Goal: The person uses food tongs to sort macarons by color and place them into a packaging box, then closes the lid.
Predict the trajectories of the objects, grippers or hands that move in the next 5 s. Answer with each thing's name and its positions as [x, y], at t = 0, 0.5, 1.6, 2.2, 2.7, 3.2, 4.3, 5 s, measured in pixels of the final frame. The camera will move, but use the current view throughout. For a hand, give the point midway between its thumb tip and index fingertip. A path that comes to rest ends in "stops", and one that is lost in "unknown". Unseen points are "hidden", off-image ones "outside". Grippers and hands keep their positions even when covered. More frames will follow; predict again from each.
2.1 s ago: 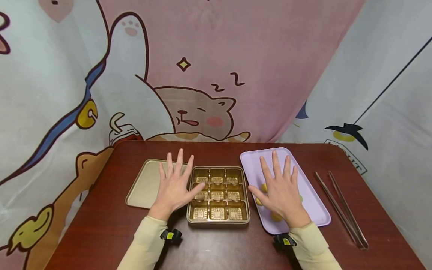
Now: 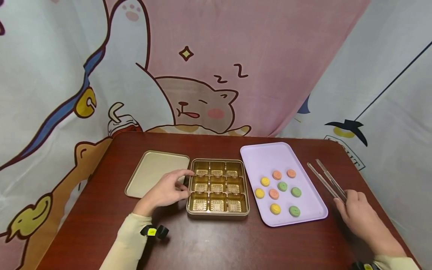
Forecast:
metal food tongs: [339, 195] [326, 196] [320, 192] [303, 184] [271, 184] [242, 197] [236, 203] [265, 190]
pink macaron: [292, 173] [292, 173] [291, 170] [272, 162] [240, 168] [210, 187] [197, 208] [197, 208]
right hand: [350, 198] [334, 200] [326, 197] [309, 187] [278, 187] [251, 200] [246, 205] [274, 193]

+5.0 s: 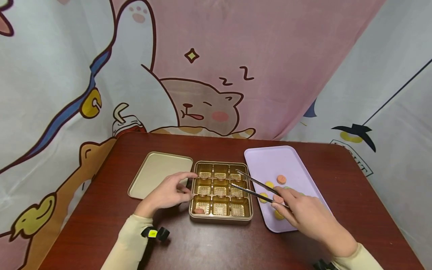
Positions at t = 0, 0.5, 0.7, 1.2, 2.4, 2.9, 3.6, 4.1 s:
metal food tongs: [269, 195] [298, 187] [305, 190] [312, 196] [311, 196] [311, 196] [306, 189] [294, 187]
pink macaron: [281, 179] [281, 179] [281, 179] [281, 179] [281, 178] [282, 177] [276, 169] [263, 167]
right hand: [278, 198] [306, 193] [313, 195] [321, 200] [318, 205] [318, 205] [313, 196] [302, 192]

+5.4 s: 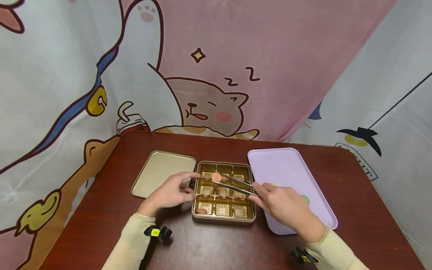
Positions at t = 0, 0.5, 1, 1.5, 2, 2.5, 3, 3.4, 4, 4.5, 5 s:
metal food tongs: [248, 190] [242, 194] [243, 193] [246, 193] [255, 191] [266, 192] [284, 197] [298, 206] [310, 213] [313, 216] [313, 216]
pink macaron: [217, 177] [210, 183] [205, 191] stops
right hand: [258, 193] [250, 197] [252, 198] [252, 195] [262, 195] [273, 196] [293, 202] [307, 211] [320, 221] [323, 224] [323, 224]

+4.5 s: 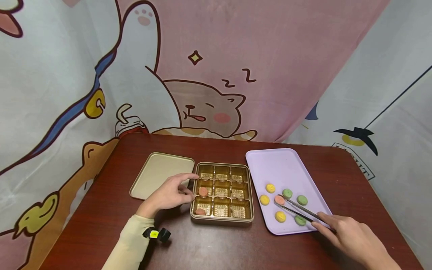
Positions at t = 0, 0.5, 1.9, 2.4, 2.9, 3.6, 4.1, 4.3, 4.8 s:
metal food tongs: [311, 216] [311, 216] [303, 205] [286, 196] [264, 188] [243, 182] [240, 180] [241, 180] [246, 182]
pink macaron: [279, 200] [280, 199] [271, 185] [255, 176] [234, 172] [211, 170] [205, 176] stops
right hand: [320, 223] [321, 223] [311, 210] [294, 202] [272, 193] [250, 187] [248, 186] [248, 186] [252, 186]

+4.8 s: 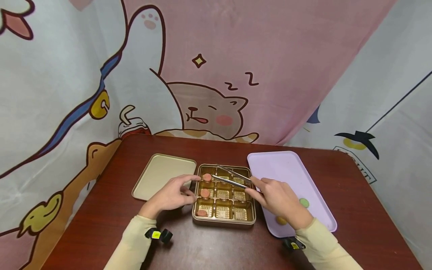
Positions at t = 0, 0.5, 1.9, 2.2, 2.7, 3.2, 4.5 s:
metal food tongs: [248, 184] [266, 189] [303, 207] [303, 207] [302, 207] [301, 203] [278, 202]
yellow macaron: [272, 191] [272, 191] [272, 191] [272, 190] [272, 190] [270, 185] [245, 186]
right hand: [254, 188] [272, 191] [310, 211] [310, 211] [308, 212] [307, 208] [285, 206]

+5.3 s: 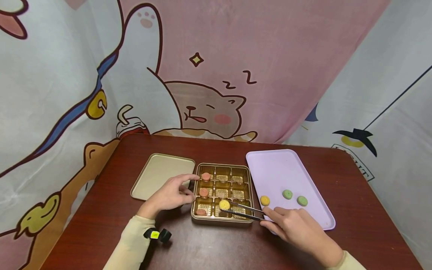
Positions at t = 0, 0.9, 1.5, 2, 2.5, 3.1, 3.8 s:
metal food tongs: [259, 215] [261, 213] [273, 210] [286, 209] [297, 211] [300, 216] [296, 213]
right hand: [266, 218] [270, 217] [282, 214] [296, 213] [307, 216] [311, 222] [305, 219]

